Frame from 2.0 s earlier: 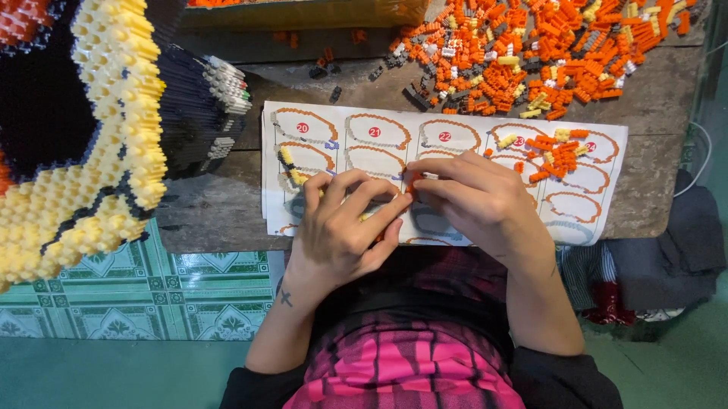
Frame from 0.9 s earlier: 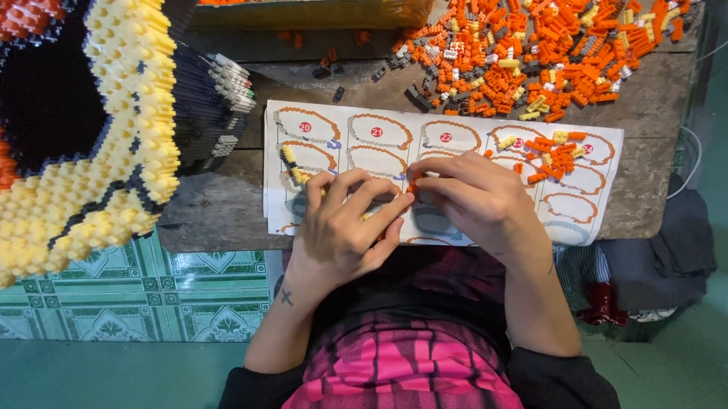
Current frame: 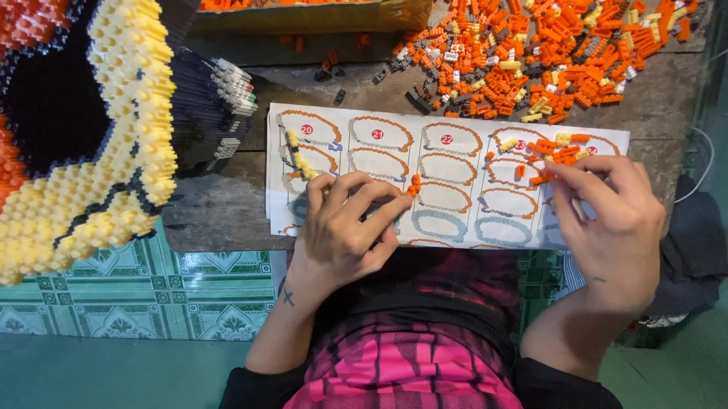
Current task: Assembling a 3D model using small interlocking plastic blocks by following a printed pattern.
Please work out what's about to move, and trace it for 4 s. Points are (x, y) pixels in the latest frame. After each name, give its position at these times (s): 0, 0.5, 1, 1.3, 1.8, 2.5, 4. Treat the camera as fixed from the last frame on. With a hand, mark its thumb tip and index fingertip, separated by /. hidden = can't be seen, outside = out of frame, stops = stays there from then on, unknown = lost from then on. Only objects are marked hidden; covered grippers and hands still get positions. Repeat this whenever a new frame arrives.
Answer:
small orange block: (547, 173) (505, 176) (454, 181) (445, 180) (430, 179) (410, 177) (407, 174)
left hand: (385, 219)/(407, 201) (385, 221)/(414, 190) (385, 220)/(414, 186) (385, 219)/(411, 187) (386, 221)/(410, 183) stops
right hand: (558, 173)/(553, 162) (540, 187)/(543, 186) (454, 200)/(456, 194) (444, 189)/(444, 188) (443, 192)/(445, 187) (420, 186)/(426, 180) (423, 179)/(418, 180)

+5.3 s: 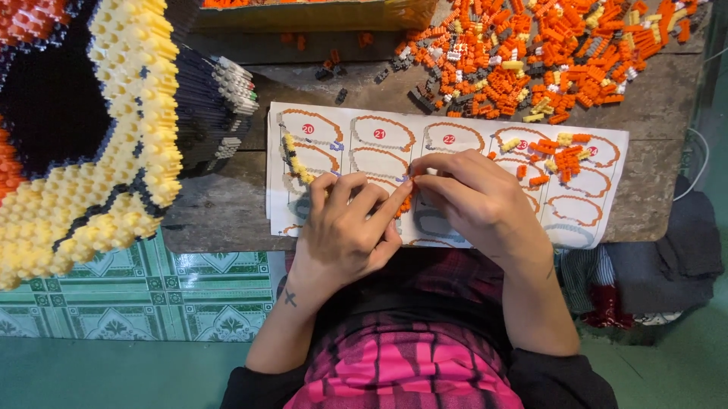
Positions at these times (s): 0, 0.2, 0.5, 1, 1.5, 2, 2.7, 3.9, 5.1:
curved chain of orange, yellow and black blocks: (369, 217) (368, 218) (364, 229) (376, 235) (392, 232) (399, 232) (407, 234) (400, 224) (390, 225)
small orange block: (412, 174) (412, 174) (416, 170) (421, 169) (416, 159) (416, 156) hidden hidden hidden
small orange block: hidden hidden hidden hidden hidden (558, 165) (558, 165) (544, 161) hidden
left hand: (386, 218)/(408, 182) (392, 217)/(405, 195) (368, 205)/(382, 197) (352, 199)/(365, 189) (365, 191)/(372, 182) (381, 188)/(389, 177) (416, 182)/(424, 164) (416, 199)/(417, 170) (420, 221)/(421, 186)
right hand: (422, 185)/(420, 178) (424, 185)/(421, 178) (405, 213)/(416, 196) (410, 213)/(410, 197) (430, 203)/(420, 186) (432, 202)/(440, 192) (433, 198)/(432, 174) (536, 174)/(545, 162) (457, 179)/(446, 180)

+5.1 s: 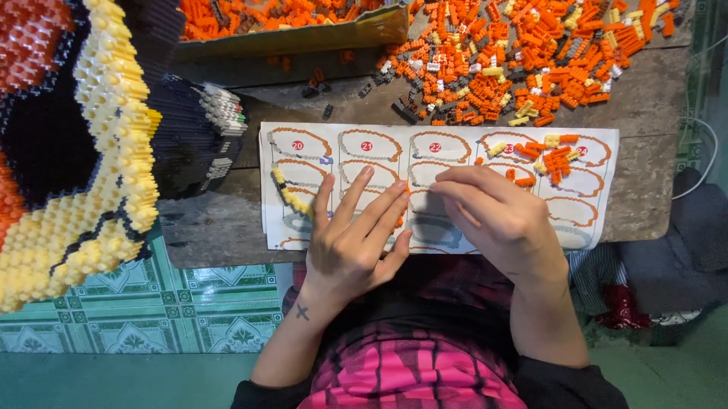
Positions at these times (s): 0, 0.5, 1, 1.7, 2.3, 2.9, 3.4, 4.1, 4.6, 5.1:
curved chain of orange, yellow and black blocks: (381, 235) (380, 235) (381, 236) (380, 235) (382, 235) (381, 236) (383, 237) (388, 236) (408, 237) (422, 243)
small orange block: hidden hidden (406, 187) (403, 187) (404, 188) (403, 187) (406, 184) (409, 179) (410, 170) (421, 163)
small orange block: hidden hidden hidden hidden hidden (529, 148) (529, 148) (529, 148) (522, 156) (455, 168)
left hand: (411, 229)/(409, 195) (410, 231)/(406, 199) (407, 228)/(405, 199) (407, 228)/(406, 199) (407, 228)/(405, 199) (406, 228)/(406, 200) (411, 228)/(403, 199) (399, 234)/(405, 194) (421, 223)/(433, 195) (414, 228)/(427, 213)
right hand: (443, 187)/(431, 189) (432, 186)/(424, 182) (419, 192)/(417, 185) (409, 190)/(410, 186) (406, 193)/(410, 191) (405, 193)/(413, 188) (410, 186)/(409, 190) (530, 147)/(543, 134) (531, 150)/(539, 147) (425, 214)/(420, 224)

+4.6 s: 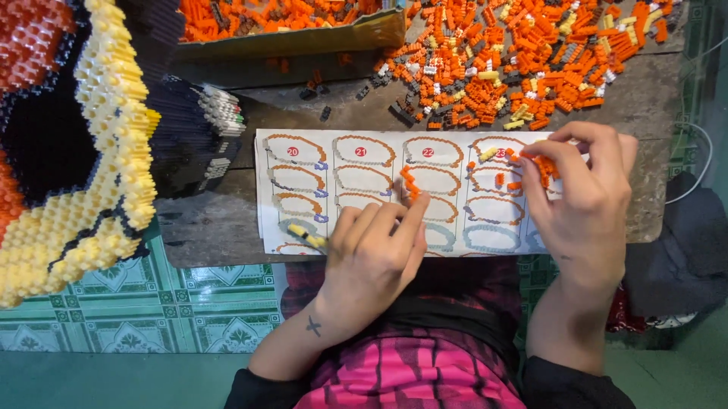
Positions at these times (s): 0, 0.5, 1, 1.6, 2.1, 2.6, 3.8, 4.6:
curved chain of orange, yellow and black blocks: (404, 237) (417, 243) (410, 243) (422, 244) (422, 246) stops
small orange block: (515, 158) (450, 169) (383, 180) (386, 176) (384, 177) (384, 177) hidden (390, 183)
left hand: (416, 223)/(428, 195) (409, 228)/(422, 213) (378, 179)/(378, 177) (382, 175)/(381, 175) (381, 175)/(382, 173) (382, 174)/(382, 174) (469, 130)/(491, 116) (372, 179)/(371, 181)
right hand: (525, 152)/(533, 149) (421, 215)/(415, 224) (407, 175)/(410, 169) (405, 189)/(402, 175) (407, 189)/(401, 175) (402, 178)/(397, 176) (416, 202)/(431, 213) (400, 183)/(398, 177)

